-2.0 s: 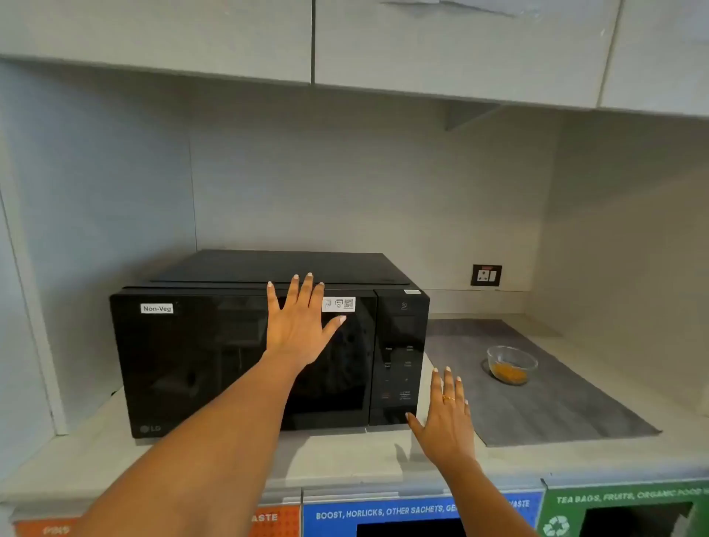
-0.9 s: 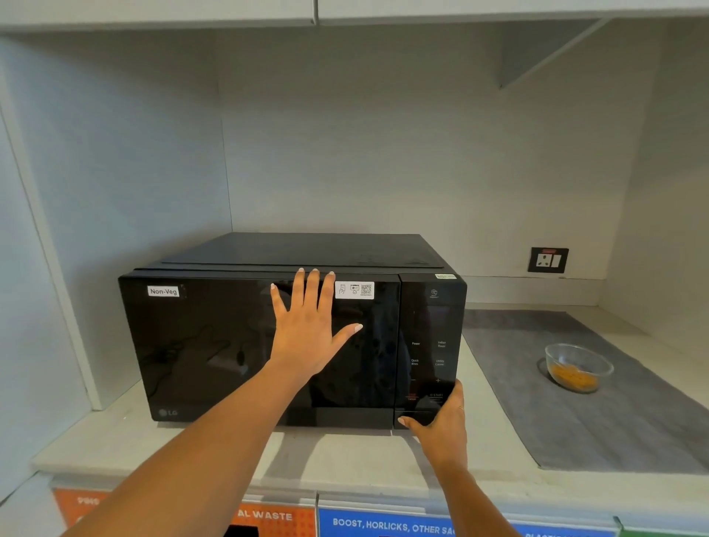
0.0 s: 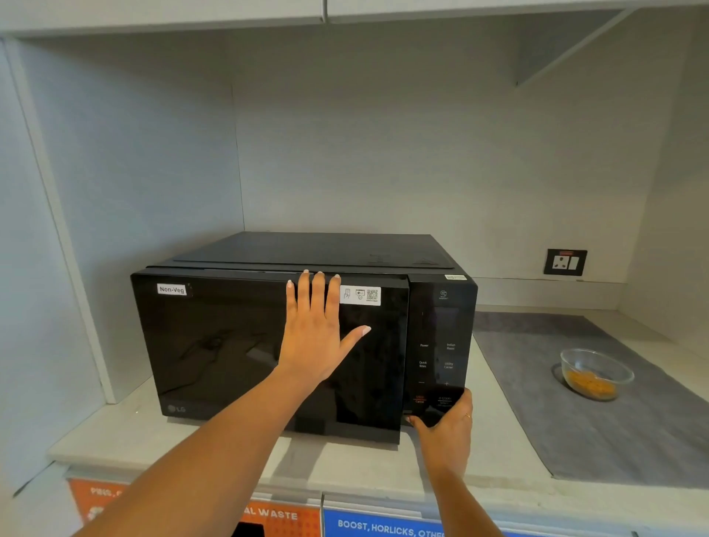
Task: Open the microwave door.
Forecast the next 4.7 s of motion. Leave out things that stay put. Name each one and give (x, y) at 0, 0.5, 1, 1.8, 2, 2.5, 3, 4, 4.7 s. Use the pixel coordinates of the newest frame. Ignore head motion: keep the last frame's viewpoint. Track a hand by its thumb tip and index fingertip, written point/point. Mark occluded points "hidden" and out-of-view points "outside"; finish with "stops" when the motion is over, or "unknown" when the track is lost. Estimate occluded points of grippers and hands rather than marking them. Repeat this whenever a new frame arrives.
black microwave door: (273, 354) (273, 356) (272, 359) (262, 370) (261, 378) (226, 414) (156, 451) (40, 449) (53, 444)
left hand: (366, 323)/(330, 280) (366, 322)/(333, 274) (361, 322)/(330, 277) (342, 341)/(310, 294) (329, 350)/(300, 299) (260, 365)/(236, 348) (89, 385)/(116, 398) outside outside
right hand: (407, 414)/(450, 388) (409, 414)/(452, 388) (417, 415)/(455, 401) (396, 418)/(394, 404) (387, 441)/(384, 426) (327, 531)/(324, 511) outside outside outside

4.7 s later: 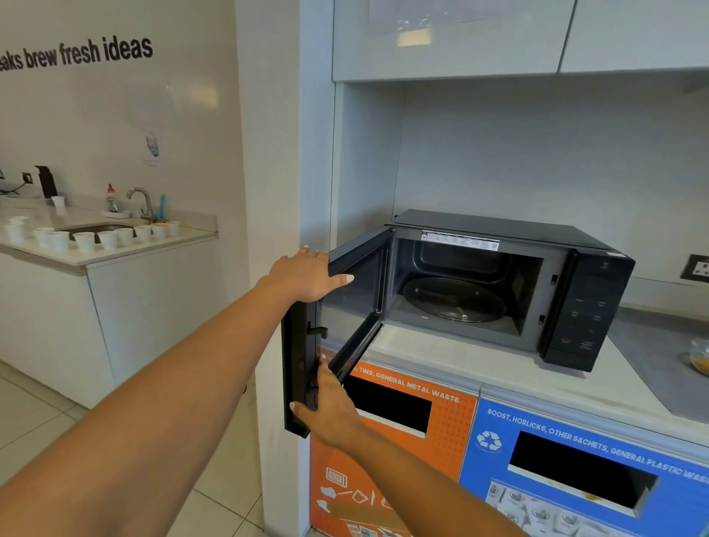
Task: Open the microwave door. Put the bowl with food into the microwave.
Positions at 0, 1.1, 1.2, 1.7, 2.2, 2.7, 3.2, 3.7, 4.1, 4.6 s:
glass bowl with orange food: (701, 357) (701, 357) (701, 357) (701, 357) (701, 357) (701, 357) outside outside outside outside
left hand: (351, 276)/(326, 258) (439, 359)/(424, 320) (460, 366)/(444, 327) (605, 392)/(574, 356) (708, 399)/(668, 369) outside/(691, 351) outside/(684, 346) outside/(702, 347) outside/(705, 351) outside
right hand: (285, 402)/(312, 353) (425, 395)/(439, 361) (448, 396)/(461, 363) (593, 396)/(610, 370) (694, 399)/outside outside outside outside outside outside

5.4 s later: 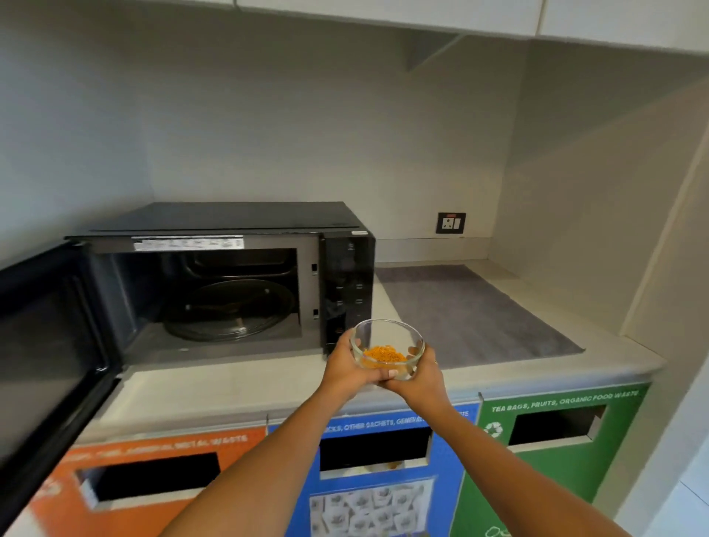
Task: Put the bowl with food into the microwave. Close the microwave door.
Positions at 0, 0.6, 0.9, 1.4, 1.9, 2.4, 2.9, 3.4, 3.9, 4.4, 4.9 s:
black microwave door: (31, 360) (31, 360) (31, 360) (31, 360) (31, 360) (31, 360) (31, 360) (31, 360) (31, 360) (31, 360) outside
glass bowl with orange food: (387, 349) (243, 376) (201, 363) (196, 326) (212, 301) (217, 293) stops
left hand: (395, 373)/(362, 328) (247, 398)/(218, 351) (206, 383)/(182, 343) (200, 342)/(183, 316) (216, 311)/(201, 292) (221, 305)/(211, 289) (222, 302)/(211, 287) (207, 315)/(178, 301) (156, 376)/(124, 354) (54, 390)/(35, 353) outside
right hand: (371, 377)/(408, 339) (213, 413)/(275, 354) (172, 398)/(237, 341) (174, 351)/(224, 310) (196, 323)/(232, 295) (208, 316)/(229, 295) (209, 315)/(229, 293) (220, 317)/(242, 298) (178, 385)/(206, 365) (39, 522)/(76, 470) outside

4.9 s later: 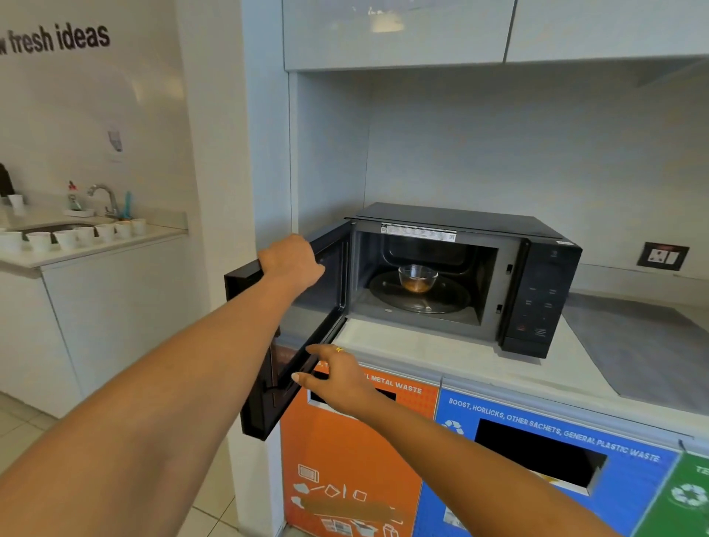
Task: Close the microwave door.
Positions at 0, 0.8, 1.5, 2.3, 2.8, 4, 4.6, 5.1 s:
black microwave door: (304, 314) (380, 316) (401, 298) (401, 293) stops
left hand: (322, 262)/(295, 254) (453, 279)/(407, 253) (542, 258)/(504, 234) (540, 278)/(514, 225) (527, 275)/(513, 225) (524, 272)/(511, 228) stops
right hand: (294, 372)/(307, 344) (404, 352)/(433, 321) (488, 324)/(506, 305) (502, 303)/(513, 294) (502, 302)/(512, 299) (505, 298)/(559, 296) stops

